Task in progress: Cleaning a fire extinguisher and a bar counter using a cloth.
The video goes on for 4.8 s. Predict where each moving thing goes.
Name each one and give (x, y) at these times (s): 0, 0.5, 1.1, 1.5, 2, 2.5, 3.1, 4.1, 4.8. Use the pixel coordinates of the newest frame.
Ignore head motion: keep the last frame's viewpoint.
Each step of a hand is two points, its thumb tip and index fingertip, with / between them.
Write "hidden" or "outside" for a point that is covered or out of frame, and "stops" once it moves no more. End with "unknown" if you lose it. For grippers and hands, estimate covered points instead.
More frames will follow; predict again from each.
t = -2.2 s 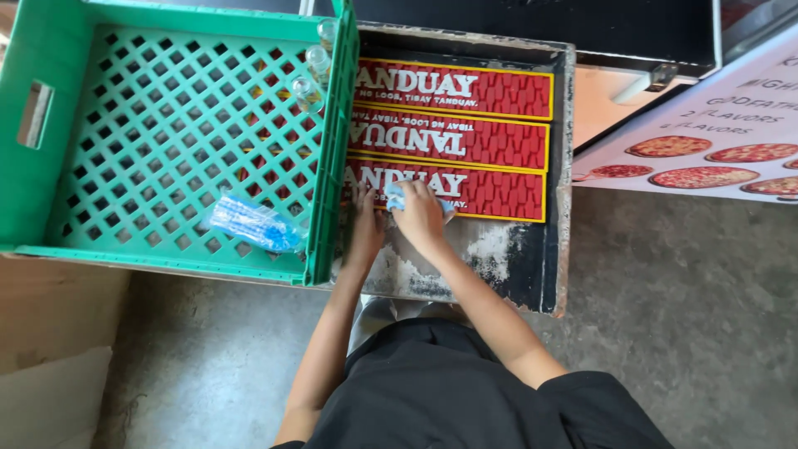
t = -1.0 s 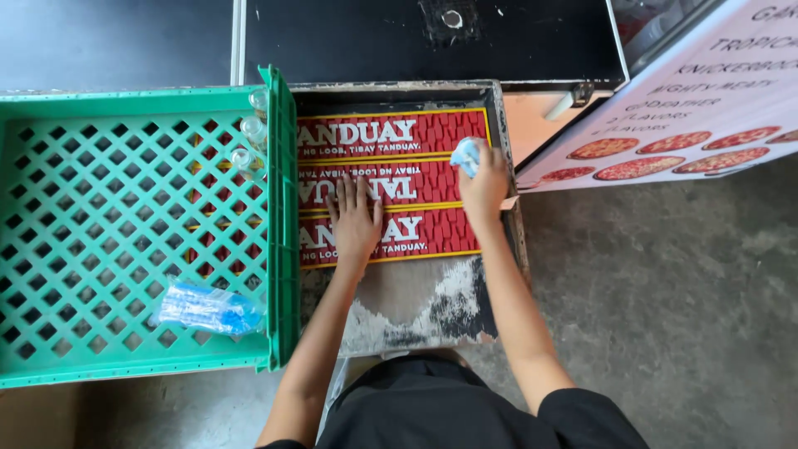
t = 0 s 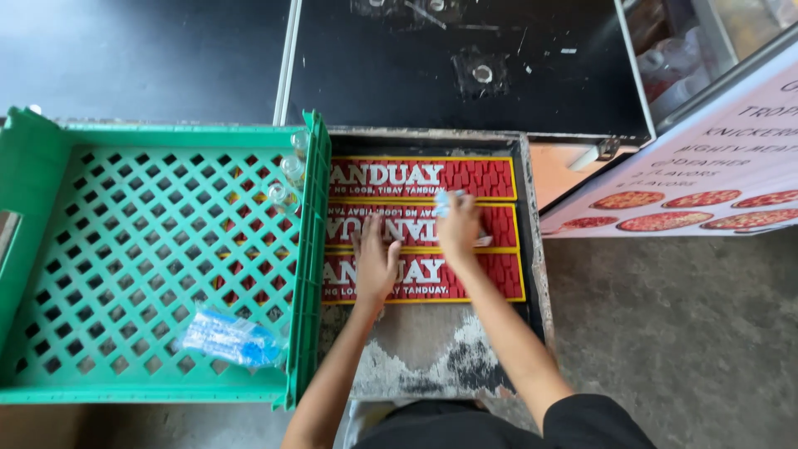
blue and white striped cloth: (449, 206) (408, 242) (430, 290) (487, 189) (373, 191) (427, 234) (481, 262) (481, 255) (483, 265)
left hand: (397, 240)/(379, 215) (385, 251)/(366, 213) (401, 239)/(375, 215) (398, 237)/(373, 215) (373, 234)/(353, 212) (388, 237)/(366, 215) (424, 253)/(406, 226) (433, 214)/(415, 193) (422, 269)/(408, 243)
right hand: (440, 213)/(447, 192) (370, 251)/(372, 248) (436, 296)/(425, 280) (486, 184)/(500, 181) (367, 194)/(370, 182) (425, 248)/(427, 229) (475, 268)/(479, 252) (476, 260)/(480, 246) (476, 275)/(481, 259)

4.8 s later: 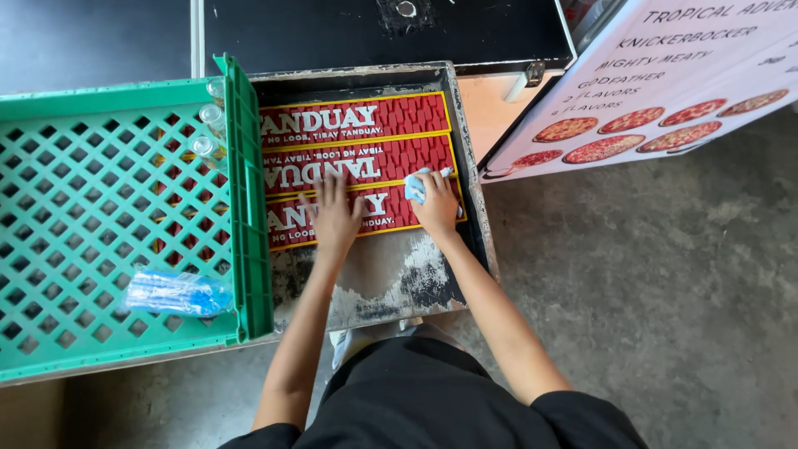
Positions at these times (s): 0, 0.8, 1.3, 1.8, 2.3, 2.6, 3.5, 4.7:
blue and white striped cloth: (419, 185) (439, 203) (437, 204) (371, 221) (349, 257) (375, 245) (375, 228) (416, 217)
left hand: (360, 196)/(343, 172) (341, 205)/(334, 188) (341, 228)/(337, 210) (332, 266)/(299, 239) (320, 268)/(296, 245) (308, 255)/(289, 230) (311, 248)/(313, 239) (320, 254)/(305, 239)
right hand: (415, 197)/(415, 178) (436, 212)/(441, 193) (434, 214)/(440, 195) (366, 231)/(371, 215) (350, 274)/(342, 255) (377, 256)/(374, 240) (375, 237)/(381, 221) (417, 225)/(421, 208)

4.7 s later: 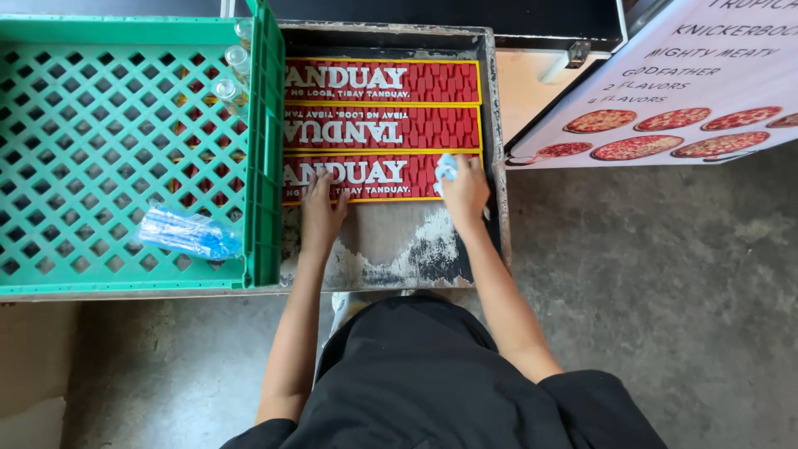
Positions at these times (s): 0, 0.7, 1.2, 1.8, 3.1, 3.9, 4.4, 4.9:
blue and white striped cloth: (446, 171) (464, 209) (437, 242) (279, 276) (433, 207) (351, 272) (501, 301) (493, 245)
left hand: (347, 192)/(334, 176) (340, 209)/(341, 191) (334, 279)/(338, 266) (259, 327)/(261, 316) (365, 303)/(368, 285) (271, 312)/(279, 302) (394, 315)/(408, 310) (485, 207)/(482, 178)
right hand: (446, 180)/(453, 162) (460, 225)/(469, 199) (419, 259)/(438, 230) (285, 291)/(280, 267) (425, 226)/(437, 198) (349, 286)/(339, 268) (496, 306)/(513, 291) (490, 259)/(515, 230)

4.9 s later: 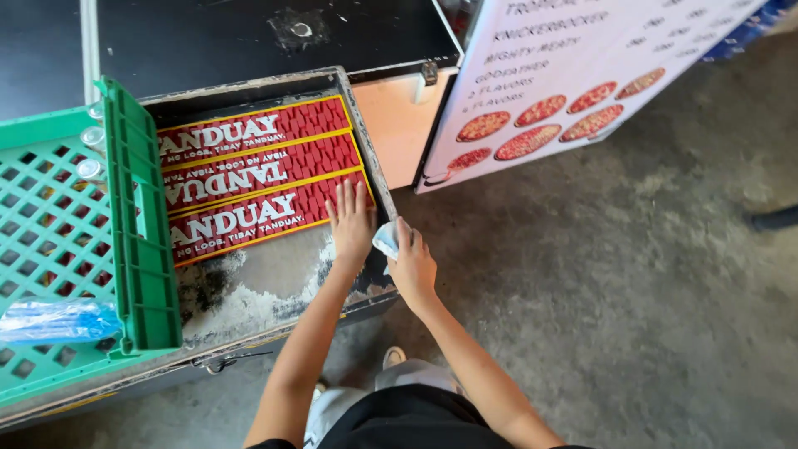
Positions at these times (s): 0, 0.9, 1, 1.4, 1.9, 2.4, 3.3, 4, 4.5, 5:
blue and white striped cloth: (388, 239) (392, 219) (399, 234) (402, 247) (385, 206) (360, 174) (352, 150) (328, 98) (331, 105) (323, 107)
left hand: (373, 210)/(360, 183) (376, 211)/(359, 191) (379, 213)/(362, 192) (379, 214)/(362, 191) (379, 229)/(364, 204) (362, 237)/(339, 220) (349, 231)/(331, 218) (360, 219)/(334, 202) (358, 209)/(336, 204) (351, 189)/(324, 190)
right hand: (391, 254)/(400, 219) (395, 239)/(414, 210) (403, 255)/(422, 227) (406, 270)/(424, 247) (389, 225)/(405, 207) (365, 186)/(376, 164) (354, 164)/(366, 143) (336, 107)/(339, 85) (344, 110)/(331, 93) (341, 114)/(322, 93)

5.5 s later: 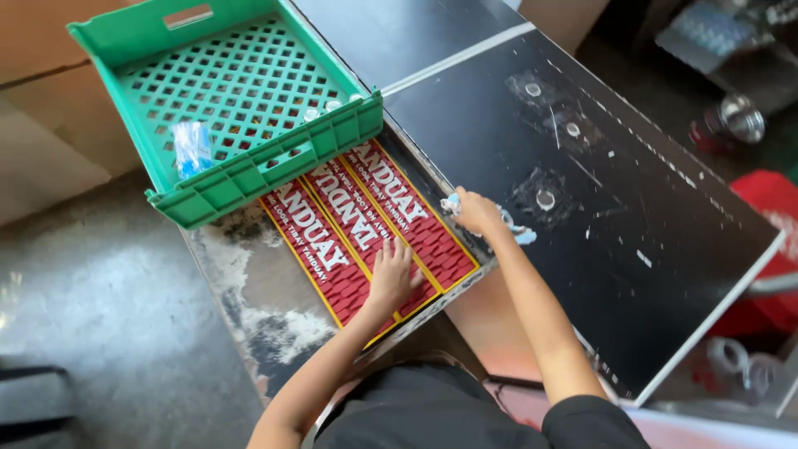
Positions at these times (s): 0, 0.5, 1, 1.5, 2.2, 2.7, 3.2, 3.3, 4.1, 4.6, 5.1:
blue and white striped cloth: (486, 215) (465, 192) (303, 358) outside outside outside (231, 436) (265, 393) (529, 240) (463, 268) (398, 301)
left hand: (419, 273)/(406, 250) (428, 285)/(416, 265) (337, 418)/(315, 403) outside outside outside outside/(196, 416) (225, 412)/(247, 372) (433, 295)/(436, 282) (395, 274)/(401, 265) (361, 280)/(372, 266)
right hand: (455, 218)/(460, 195) (431, 194)/(443, 173) (292, 382)/(276, 378) outside outside outside (228, 412)/(235, 392) (255, 392)/(268, 362) (529, 244)/(548, 225) (441, 287)/(459, 262) (370, 322)/(388, 292)

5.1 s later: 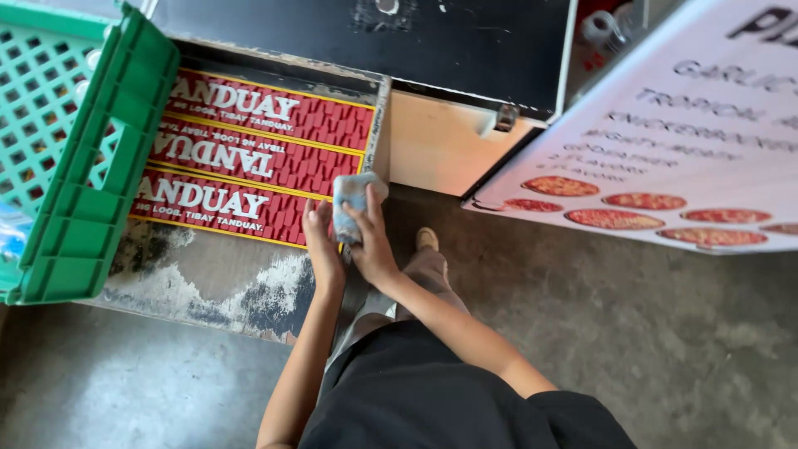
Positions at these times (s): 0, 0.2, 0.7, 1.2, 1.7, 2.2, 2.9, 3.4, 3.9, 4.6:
blue and white striped cloth: (355, 203) (355, 234) (473, 274) (622, 309) (600, 231) (559, 110) (529, 77) (417, 42) (510, 36) (377, 50)
left hand: (311, 213)/(308, 198) (318, 229)/(310, 212) (436, 246)/(423, 224) (598, 295)/(594, 274) (499, 223)/(495, 212) (410, 133)/(389, 102) (388, 95)/(368, 88) (394, 94)/(372, 67) (381, 76)/(360, 61) (373, 69)/(359, 59)
right hand: (352, 241)/(341, 204) (368, 272)/(342, 243) (476, 299)/(472, 283) (618, 330)/(625, 301) (601, 237)/(598, 228) (553, 124)/(569, 96) (495, 69)/(519, 40) (386, 62)/(386, 29) (487, 41)/(498, 11) (362, 67)/(350, 48)

